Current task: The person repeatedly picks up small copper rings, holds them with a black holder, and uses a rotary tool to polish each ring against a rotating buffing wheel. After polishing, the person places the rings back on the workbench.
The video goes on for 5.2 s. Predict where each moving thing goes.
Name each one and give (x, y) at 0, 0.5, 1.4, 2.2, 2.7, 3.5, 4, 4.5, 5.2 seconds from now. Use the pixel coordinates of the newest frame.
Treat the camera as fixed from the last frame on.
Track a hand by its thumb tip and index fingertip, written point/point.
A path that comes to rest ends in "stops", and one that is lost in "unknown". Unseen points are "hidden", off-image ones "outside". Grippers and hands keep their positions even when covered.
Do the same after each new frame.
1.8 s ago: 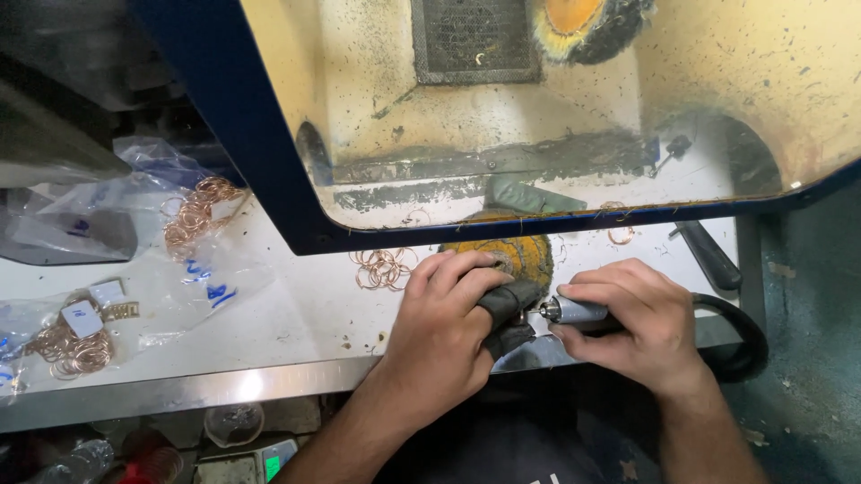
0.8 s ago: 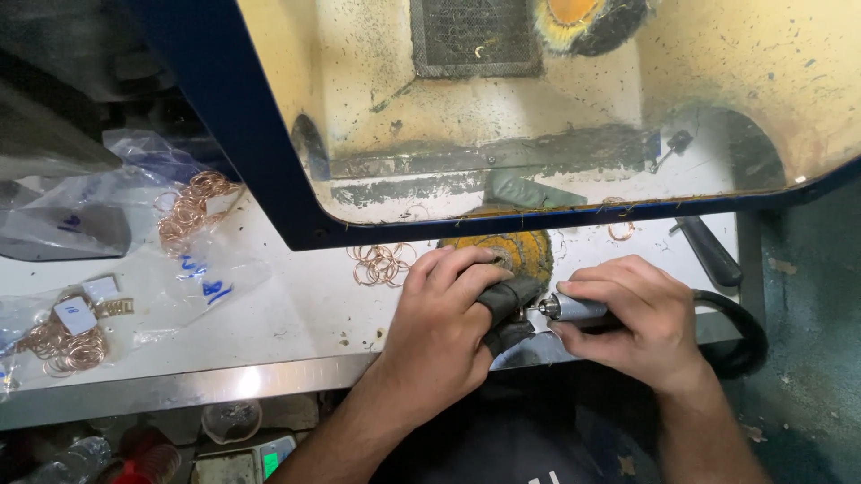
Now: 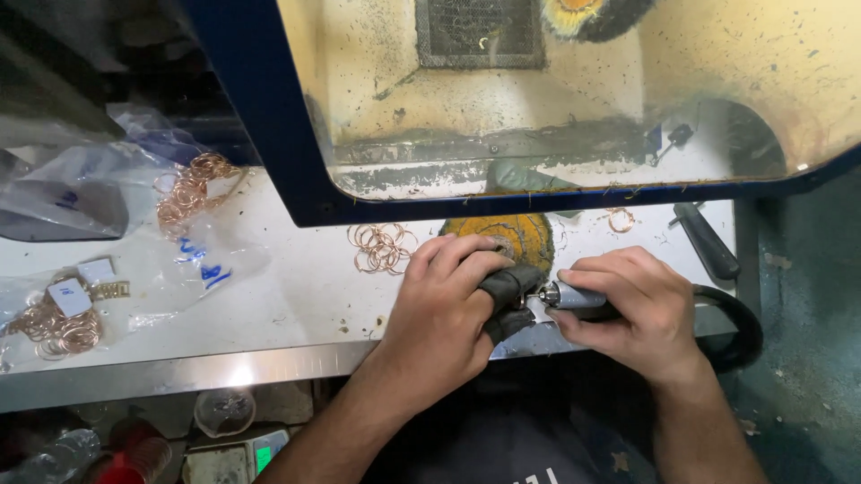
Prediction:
grey rotary tool with small yellow buff: (580, 296) (637, 286) (635, 286) (381, 424) hidden hidden hidden hidden hidden
small copper ring: (620, 221) (620, 221) (620, 221) (620, 221) (620, 221) (623, 245) (519, 267) (534, 279) (530, 288)
left hand: (473, 321)/(495, 304) (485, 321)/(496, 304) (365, 277)/(357, 249) (335, 307)/(317, 270) (338, 304)/(320, 269) (351, 311)/(326, 268) (354, 304)/(328, 275) (357, 307)/(329, 270) (522, 307)/(522, 271)
right hand: (552, 304)/(568, 276) (598, 287)/(641, 270) (604, 280)/(637, 267) (379, 432)/(370, 406) (522, 397)/(502, 384) (633, 242)/(643, 239) (550, 279)/(559, 261) (527, 279)/(540, 260) (544, 283)/(567, 249)

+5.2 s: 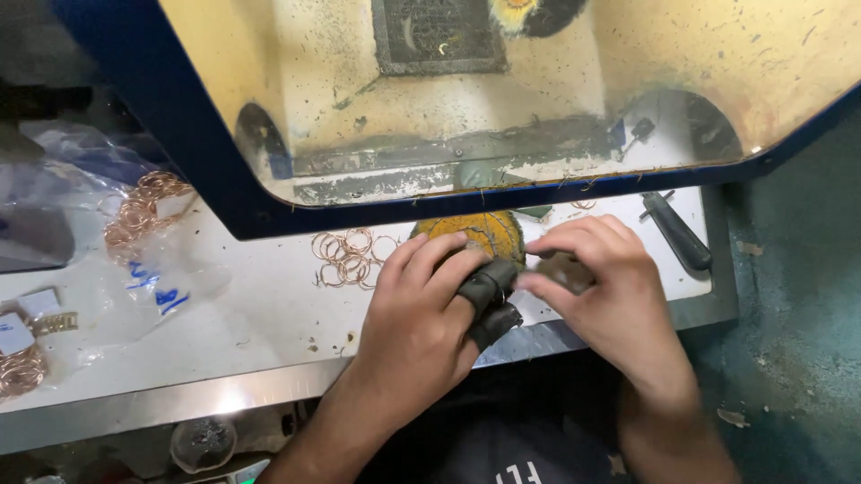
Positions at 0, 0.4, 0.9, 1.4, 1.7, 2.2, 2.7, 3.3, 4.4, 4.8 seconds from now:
small copper ring: (499, 290) (496, 294) (492, 297) (489, 297) (487, 298) (491, 297) (490, 298) (487, 299) stops
small copper ring: (592, 219) (592, 219) (581, 266) (489, 299) (490, 294) (487, 299) (484, 301) (475, 300) (462, 303) (464, 302)
left hand: (494, 310)/(490, 274) (482, 316)/(476, 286) (494, 313)/(477, 279) (465, 316)/(469, 285) (465, 313)/(470, 280) (458, 319)/(465, 289) (474, 310)/(474, 278) (454, 326)/(460, 296) (450, 326)/(462, 300) (452, 330)/(463, 304)
right hand: (517, 286)/(536, 249) (607, 252)/(612, 235) (571, 256)/(579, 252) (506, 288)/(505, 280) (513, 292)/(518, 284) (510, 282)/(508, 274) (493, 279)/(522, 273) (503, 292)/(521, 284) (491, 301)/(520, 289) (495, 296)/(522, 285)

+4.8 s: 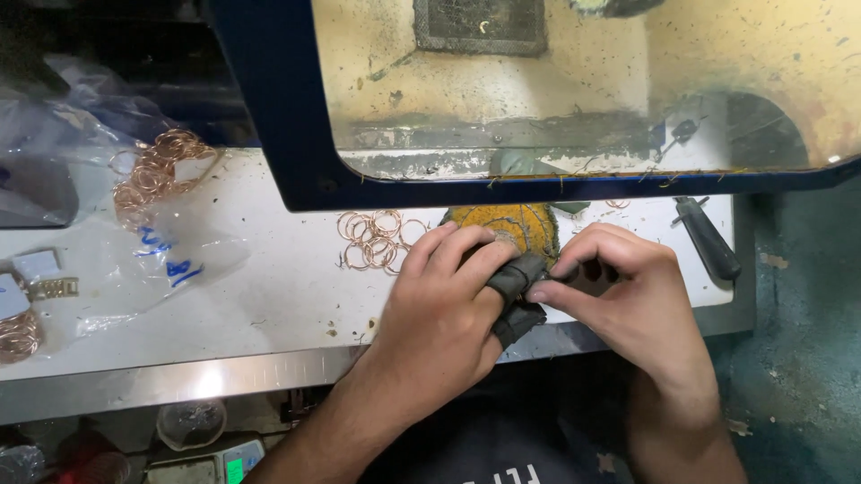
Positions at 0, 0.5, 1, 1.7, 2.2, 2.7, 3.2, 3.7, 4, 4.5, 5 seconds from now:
grey rotary tool with small yellow buff: hidden hidden hidden (568, 425) (610, 257) (606, 253) (638, 283) (603, 301) stops
small copper ring: (524, 297) (523, 296) (526, 296) (528, 297) (557, 281) (552, 277) (535, 295) (540, 297) stops
small copper ring: (527, 296) (528, 295) (530, 295) (533, 296) (561, 280) (555, 276) (540, 294) (544, 297) stops
left hand: (484, 322)/(498, 296) (484, 322)/(500, 291) (500, 318)/(508, 288) (534, 317)/(521, 284) (537, 302)/(538, 287) (506, 290)/(526, 289) (512, 316)/(512, 302) (493, 314)/(510, 306) (487, 316)/(505, 312) (510, 313)/(509, 306) (493, 322)/(517, 298)
right hand: (528, 291)/(559, 281) (550, 316)/(575, 307) (398, 442)/(388, 403) (549, 430)/(556, 398) (588, 257)/(621, 233) (582, 251)/(616, 230) (619, 289)/(646, 263) (570, 304)/(589, 276) (570, 300)/(586, 275) (567, 305)/(584, 272) (571, 307)/(585, 275)

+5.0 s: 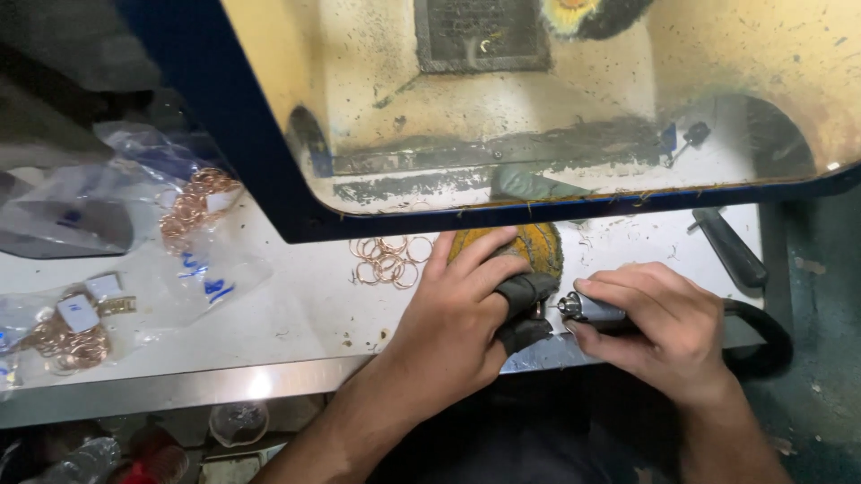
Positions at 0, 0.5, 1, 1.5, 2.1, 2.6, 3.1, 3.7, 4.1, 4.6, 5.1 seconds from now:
left hand: (490, 331)/(513, 308) (488, 331)/(510, 314) (491, 329)/(513, 313) (488, 332)/(515, 311) (485, 331)/(505, 317) (491, 327)/(514, 310) (489, 328)/(508, 315) (504, 323)/(519, 306) (501, 322)/(524, 303) (501, 323)/(521, 304) (502, 324)/(529, 298)

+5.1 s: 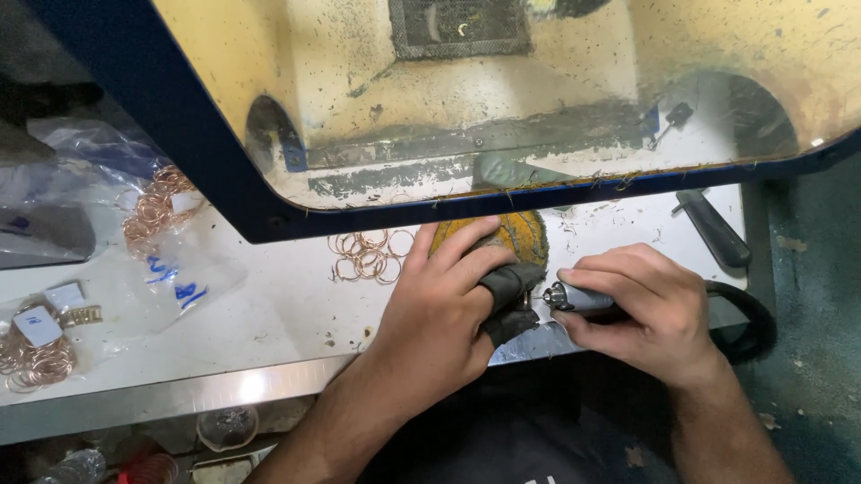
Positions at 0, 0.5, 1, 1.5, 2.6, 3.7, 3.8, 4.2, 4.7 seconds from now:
grey rotary tool with small yellow buff: (585, 298) (587, 298) (586, 295) (585, 300) (588, 296) (657, 279) (651, 275) stops
left hand: (487, 316)/(514, 288) (485, 319)/(506, 297) (484, 320)/(495, 306) (492, 313)/(509, 294) (499, 313)/(513, 292) (487, 319)/(498, 299) (488, 319)/(501, 295) (493, 323)/(487, 302) (389, 284)/(350, 264)
right hand: (554, 305)/(567, 275) (556, 305)/(567, 274) (557, 304)/(569, 273) (554, 306)/(567, 273) (558, 303)/(570, 272) (609, 282)/(652, 258) (612, 274)/(653, 256) (617, 269)/(646, 253) (616, 267)/(643, 249)

